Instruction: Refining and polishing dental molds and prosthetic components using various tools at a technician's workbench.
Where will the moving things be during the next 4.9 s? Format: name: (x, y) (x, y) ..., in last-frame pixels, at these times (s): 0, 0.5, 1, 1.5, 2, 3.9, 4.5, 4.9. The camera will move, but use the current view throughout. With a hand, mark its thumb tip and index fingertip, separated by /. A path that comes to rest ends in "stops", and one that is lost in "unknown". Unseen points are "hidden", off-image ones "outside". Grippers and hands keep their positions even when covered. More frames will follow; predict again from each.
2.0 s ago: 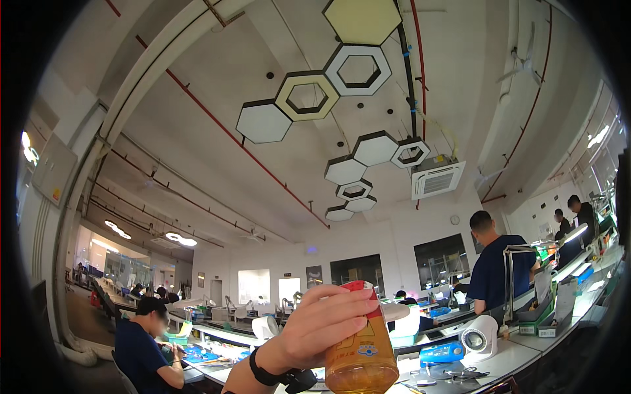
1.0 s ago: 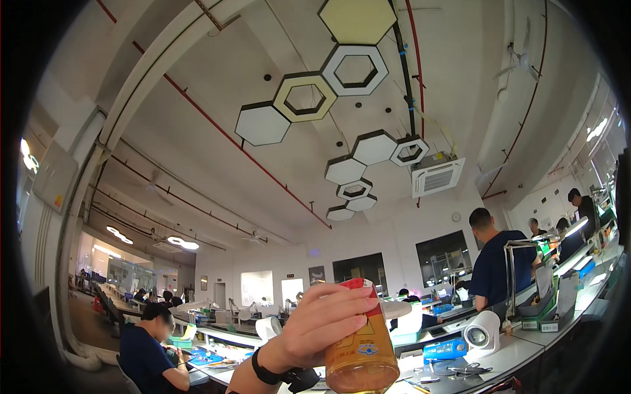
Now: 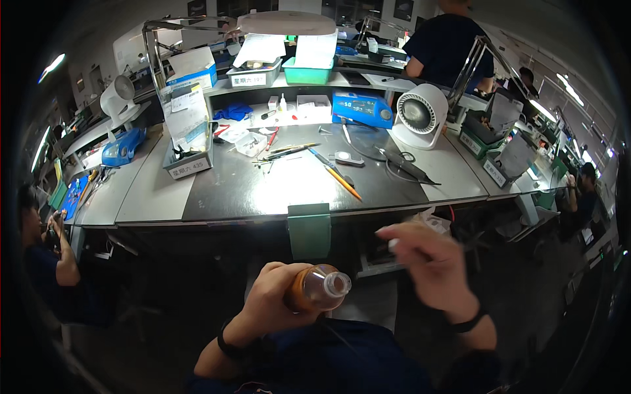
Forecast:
plastic bottle of iced tea: (314, 289) (323, 293) (324, 328) (334, 316) (337, 316) (158, 132) (153, 122) (153, 122)
white bottle cap: (394, 244) (350, 279) (360, 327) (373, 316) (376, 321) (155, 120) (154, 109) (154, 109)
left hand: (320, 309)/(315, 269) (324, 315)/(319, 278) (312, 343)/(333, 312) (324, 334)/(336, 296) (327, 330)/(338, 296) (163, 146)/(155, 141) (153, 149)/(144, 136) (210, 220)/(207, 206)
right hand: (401, 248)/(389, 233) (358, 286)/(343, 266) (370, 329)/(358, 322) (370, 327)/(371, 300) (371, 328)/(377, 308) (397, 308)/(404, 307) (409, 291)/(415, 291) (479, 204)/(488, 201)

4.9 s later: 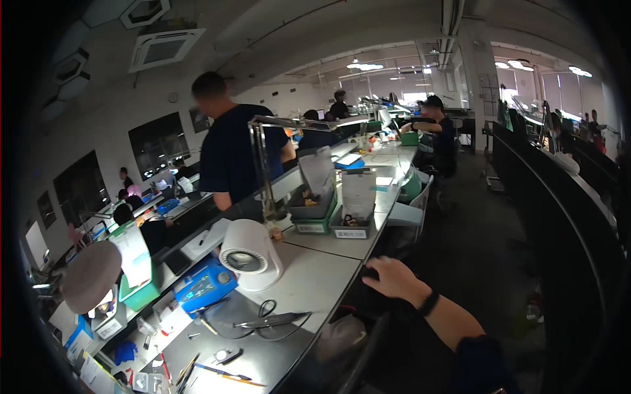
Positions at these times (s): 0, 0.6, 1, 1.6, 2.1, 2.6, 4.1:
gray tray 335 with paperwork: (353, 224) (358, 235) (340, 277) outside outside outside hidden
upper dental model on articulator half: hidden (355, 230) (337, 270) outside outside outside hidden
left hand: outside outside/(257, 389) outside outside outside unknown
right hand: (365, 281)/(369, 267) (365, 249)/(371, 238) (368, 284)/(374, 264) outside outside outside unknown

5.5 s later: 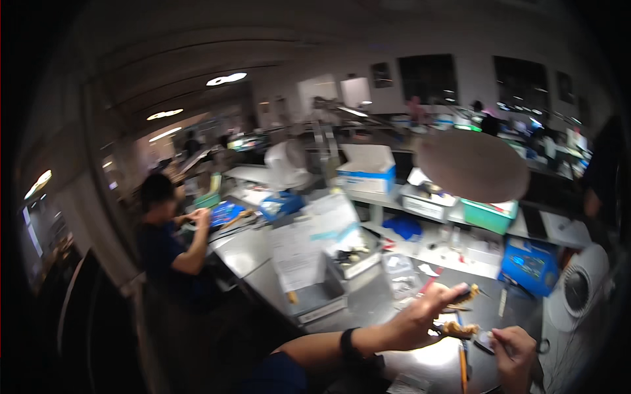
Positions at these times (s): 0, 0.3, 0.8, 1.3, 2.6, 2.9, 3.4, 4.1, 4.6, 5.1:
upper dental model on articulator half: (461, 295) (452, 306) (448, 333) (438, 343) (441, 333) (440, 334) (444, 346) (441, 346) (442, 348) (420, 350)
lower dental model on articulator half: (456, 330) (449, 336) (440, 356) (438, 360) (436, 365) (434, 365) (431, 371) (429, 374) (429, 373) (436, 367)
left hand: (443, 330)/(464, 284) (433, 335)/(456, 298) (423, 361)/(452, 325) (419, 358)/(449, 335) (422, 375)/(448, 321) (420, 374)/(448, 320) (421, 379)/(453, 333) (408, 380)/(448, 334) (409, 377)/(450, 334) (417, 366)/(439, 325)
right hand: (492, 342)/(493, 335) (484, 335)/(487, 328) (450, 362)/(455, 352) (444, 366)/(449, 355) (429, 379)/(445, 359) (427, 379)/(442, 361) (422, 384)/(435, 366) (424, 385)/(438, 368) (424, 384)/(436, 365) (434, 377)/(444, 352)

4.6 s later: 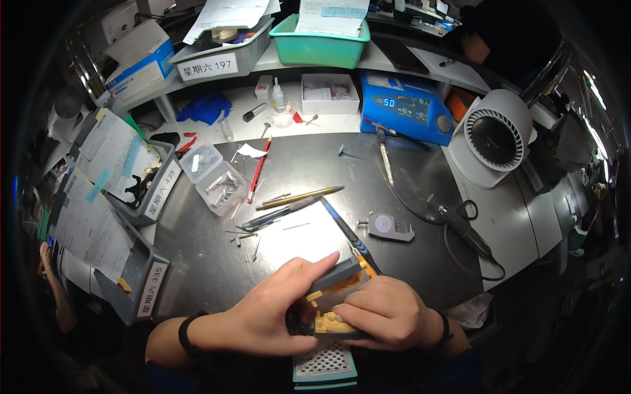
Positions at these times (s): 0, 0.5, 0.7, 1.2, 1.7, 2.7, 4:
upper dental model on articulator half: (335, 279) (313, 327) (295, 388) outside hidden hidden (232, 275)
lower dental model on articulator half: (337, 324) (345, 315) (336, 320) (330, 316) (320, 334) hidden (361, 294)
left hand: (312, 335)/(337, 255) (313, 327)/(306, 274) (311, 336)/(293, 337) (299, 330)/(270, 346) (266, 320)/(257, 298) (253, 319)/(241, 300) (235, 271)/(221, 263)
right hand: (341, 336)/(341, 311) (348, 323)/(342, 294) (352, 321)/(344, 305) (344, 316)/(337, 301) (290, 321)/(299, 300) (271, 350)/(294, 333) (372, 284)/(381, 274)

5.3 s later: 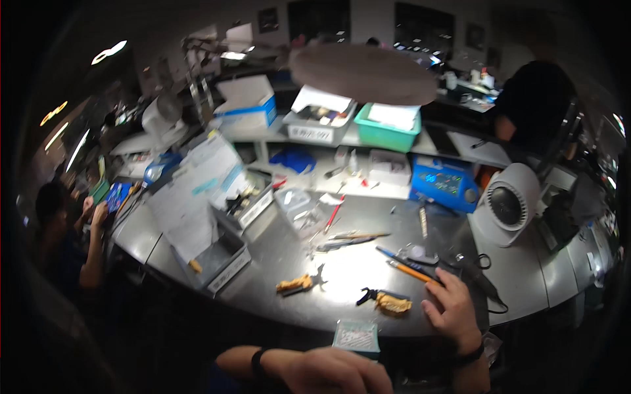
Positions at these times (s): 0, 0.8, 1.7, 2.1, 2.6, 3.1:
corded rotary handpiece: (478, 279) (477, 272) (446, 272) (449, 278) (468, 299) (450, 323)
left hand: outside outside (413, 273)/(408, 271) (341, 258)/(338, 258) (303, 250)/(304, 246) (302, 282)/(311, 279)
right hand: (428, 305)/(432, 287) (480, 283)/(488, 271) (455, 264)/(449, 256) (465, 277)/(464, 267) (477, 294)/(479, 288) (454, 321)/(464, 300)

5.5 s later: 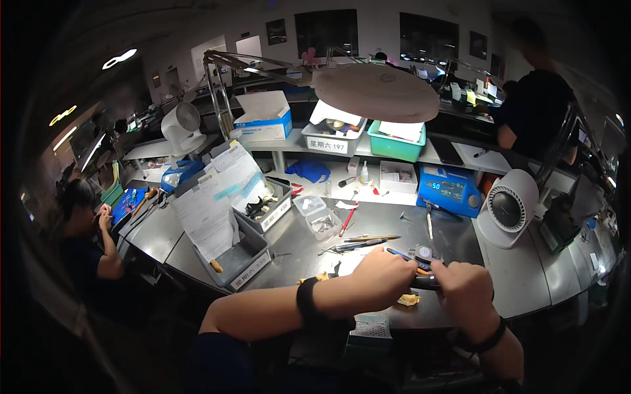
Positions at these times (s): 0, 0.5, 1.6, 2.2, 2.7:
upper dental model on articulator half: (317, 280) (317, 280) (305, 275) (288, 255) (286, 257)
lower dental model on articulator half: (407, 298) (407, 298) (395, 296) (376, 289) (376, 289)
corded rotary handpiece: (426, 281) (481, 268) (476, 270) stops
left hand: (398, 297)/(398, 283) (259, 281)/(253, 268) (300, 278)/(301, 273) (271, 258)/(272, 250) (272, 322)/(273, 318)
right hand: (435, 280)/(436, 269) (478, 277)/(481, 267) (409, 306)/(409, 298) (467, 347)/(468, 342) (442, 365)/(445, 366)

